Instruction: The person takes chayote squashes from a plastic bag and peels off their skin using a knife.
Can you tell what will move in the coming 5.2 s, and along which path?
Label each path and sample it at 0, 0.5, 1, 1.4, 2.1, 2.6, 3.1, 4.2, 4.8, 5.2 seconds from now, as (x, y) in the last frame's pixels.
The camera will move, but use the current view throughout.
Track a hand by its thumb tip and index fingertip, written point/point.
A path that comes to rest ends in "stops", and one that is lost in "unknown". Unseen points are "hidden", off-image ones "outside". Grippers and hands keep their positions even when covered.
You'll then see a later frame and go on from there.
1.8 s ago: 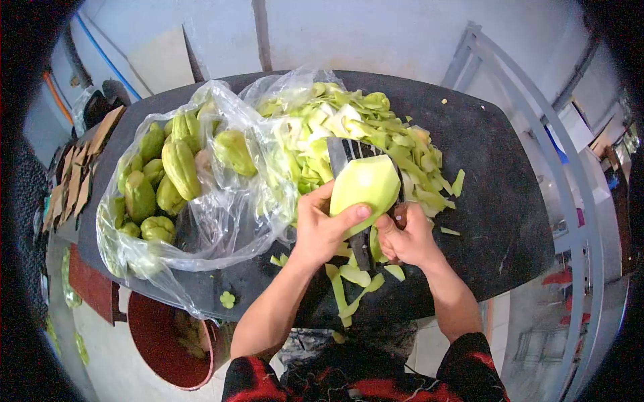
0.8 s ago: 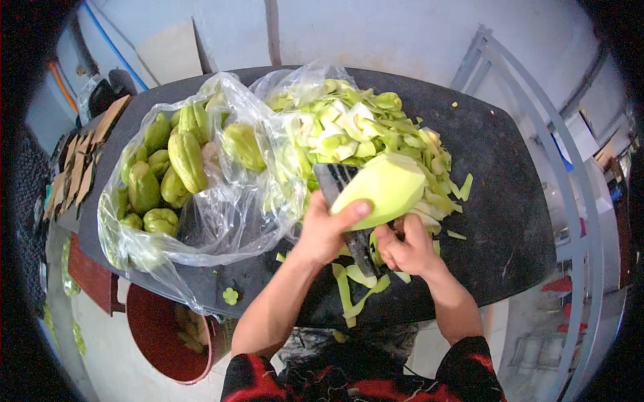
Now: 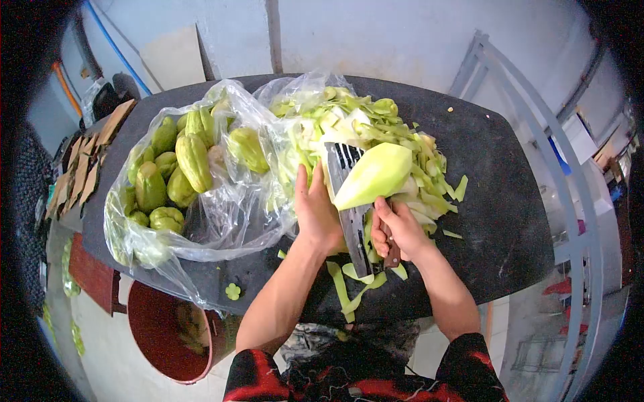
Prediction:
wide-bladed knife with wooden handle: (357, 209) (368, 199) (369, 178) (396, 168) (379, 194) (369, 200) (367, 197) (369, 188) (322, 231) (312, 236)
peeled chayote half: (328, 179) (297, 158) (304, 168) (346, 183) (316, 173) (306, 173) (311, 176) (340, 196) (289, 181) (282, 185)
peeled chayote half: (375, 175) (382, 167) (378, 137) (369, 141) (377, 191) (382, 233) stops
left hand: (302, 164)/(343, 154) (247, 161)/(284, 136) (248, 164)/(296, 147) (304, 169)/(340, 157) (288, 172)/(317, 153) (272, 163)/(306, 147) (281, 165)/(309, 154) (314, 170)/(348, 167) (250, 191)/(259, 150) (240, 198)/(251, 153)
right hand: (378, 198)/(377, 223) (391, 183)/(384, 209) (385, 165)/(382, 176) (399, 162)/(400, 167) (401, 197)/(394, 207) (393, 208)/(395, 219) (386, 207)/(392, 220) (387, 201)/(390, 222) (352, 261)/(361, 241) (346, 265)/(350, 246)

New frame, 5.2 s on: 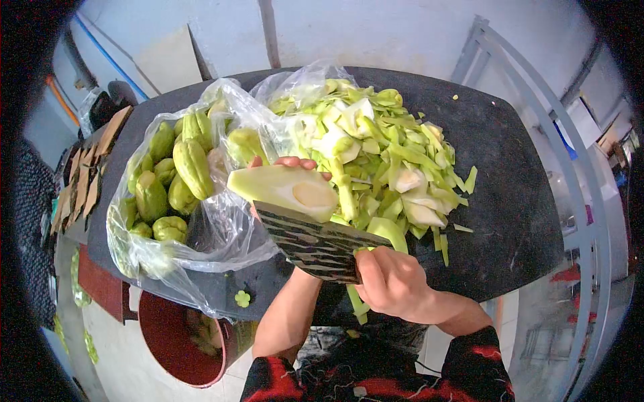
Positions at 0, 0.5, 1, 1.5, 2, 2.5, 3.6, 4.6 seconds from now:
wide-bladed knife with wooden handle: (320, 243) (314, 222) (342, 181) (404, 144) (447, 149) (447, 150) (454, 151) (392, 186)
peeled chayote half: (286, 191) (318, 193) (325, 186) (318, 184) (141, 315) (202, 326) hidden hidden
peeled chayote half: (386, 237) (386, 237) (386, 237) (386, 237) (386, 237) (386, 237) (393, 255) (330, 167)
left hand: (242, 208)/(250, 158) (292, 200)/(291, 155) (314, 174)/(317, 141) (287, 158)/(332, 148) (126, 314)/(133, 300) (213, 332)/(218, 337) (369, 258)/(403, 241) (288, 140)/(338, 134)
right hand: (357, 271)/(361, 253) (358, 257)/(359, 238) (366, 223)/(380, 214) (411, 175)/(424, 180) (448, 176)/(452, 185) (448, 175)/(452, 182) (455, 176)/(458, 182) (416, 197)/(413, 211)

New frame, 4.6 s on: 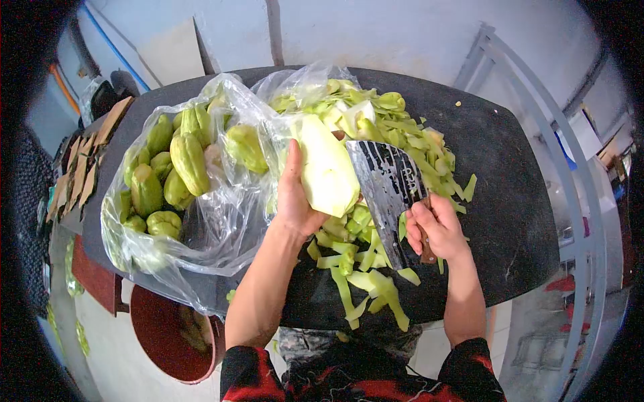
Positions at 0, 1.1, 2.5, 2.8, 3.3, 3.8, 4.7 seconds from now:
wide-bladed knife with wooden handle: (390, 191) (391, 186) (303, 237) (297, 226) (294, 241) (286, 215) (359, 142)
peeled chayote half: (328, 169) (349, 191) (250, 175) (249, 172) (240, 178) (266, 178) (283, 168)
left hand: (287, 140)/(338, 136) (319, 168)/(357, 169) (206, 199)/(219, 146) (208, 193)/(226, 145) (198, 204)/(214, 148) (221, 193)/(246, 144) (245, 147)/(287, 131)
right hand: (414, 203)/(410, 218) (410, 207)/(411, 229) (343, 273)/(342, 250) (334, 258)/(336, 244) (332, 283)/(334, 258) (326, 257)/(326, 232) (370, 166)/(384, 174)

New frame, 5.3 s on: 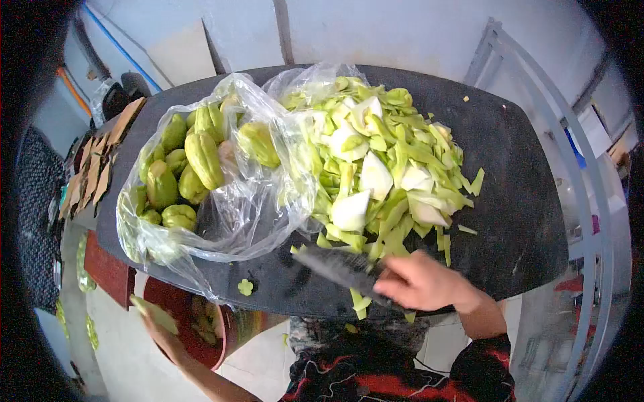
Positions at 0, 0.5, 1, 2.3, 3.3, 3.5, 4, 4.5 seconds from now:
wide-bladed knife with wooden handle: (347, 271) (397, 200) (420, 186) (416, 164) (398, 155) (348, 211) (421, 158) (382, 204)
peeled chayote half: (155, 315) (212, 313) hidden hidden hidden hidden hidden hidden
long ridged green chayote: (204, 160) (204, 160) (204, 160) (316, 139) (348, 166) (350, 164) (350, 167) (366, 166)
bunch of green peel strips: (370, 256) (377, 228) (395, 223) stops
left hand: (140, 305)/(146, 298) (221, 324)/(224, 322) (141, 294)/(133, 288) (342, 168)/(319, 127) (361, 196)/(342, 150) (360, 181)/(342, 147) (362, 197)/(342, 154) (379, 201)/(363, 159)
right hand: (378, 286)/(390, 280) (419, 211)/(429, 205) (438, 196)/(456, 195) (438, 203)/(448, 198) (421, 185)/(428, 179) (379, 226)/(392, 225) (439, 188)/(446, 183) (415, 220)/(424, 221)

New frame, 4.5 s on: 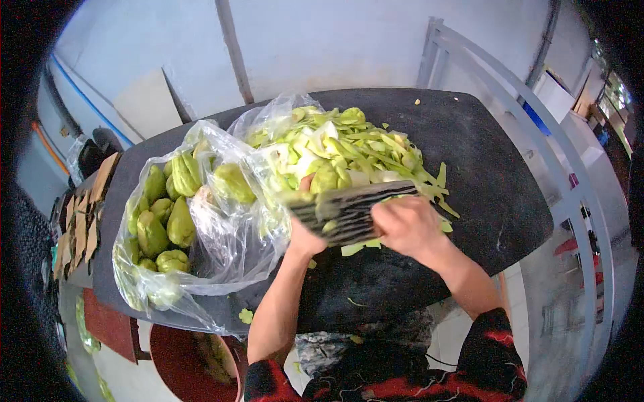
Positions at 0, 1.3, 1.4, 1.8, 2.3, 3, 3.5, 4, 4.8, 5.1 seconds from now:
wide-bladed knife with wooden handle: (348, 213) (383, 168) (384, 168) (373, 166) (322, 217) (344, 211) (302, 244) (321, 226) (330, 216) (352, 179)
long ridged green chayote: (329, 184) (335, 195) (334, 189) (304, 185) (320, 190) (303, 202) (300, 203) (293, 201) (304, 205) (310, 213)
left hand: (346, 212)/(326, 178) (349, 220)/(329, 176) (349, 216)/(328, 173) (281, 179)/(298, 167) (327, 216)/(308, 180) (275, 190)/(297, 182) (275, 194)/(306, 188) (269, 196)/(288, 187) (279, 208)/(299, 196) (287, 201)/(314, 188)
right hand: (381, 220)/(388, 219) (405, 190)/(412, 187) (405, 190)/(412, 187) (394, 190)/(402, 187) (366, 229)/(373, 226) (375, 222)/(382, 220) (335, 244)/(341, 242) (350, 233)/(358, 229) (359, 226)/(367, 221) (370, 200)/(378, 192)

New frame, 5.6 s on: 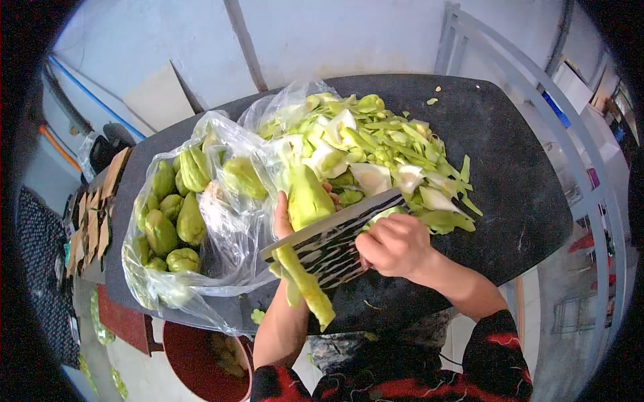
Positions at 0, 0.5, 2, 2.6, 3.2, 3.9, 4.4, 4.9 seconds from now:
wide-bladed knife with wooden handle: (330, 246) (343, 224) (325, 255) (344, 222) (350, 220) (355, 212) (363, 202) (371, 167)
long ridged green chayote: (309, 206) (304, 203) (307, 204) (301, 206) (306, 205) (312, 207) (324, 212) (331, 211)
left hand: (274, 193)/(318, 181) (274, 200)/(304, 182) (274, 193)/(322, 184) (272, 198)/(303, 181) (274, 201)/(302, 181) (283, 198)/(312, 181) (293, 200)/(319, 186) (301, 203)/(338, 186)
right hand: (362, 252)/(373, 247) (376, 235)/(385, 233) (359, 254)/(373, 251) (370, 229)/(385, 228) (377, 232)/(389, 227) (379, 231)/(392, 221) (386, 217)/(397, 213) (393, 192)/(403, 183)

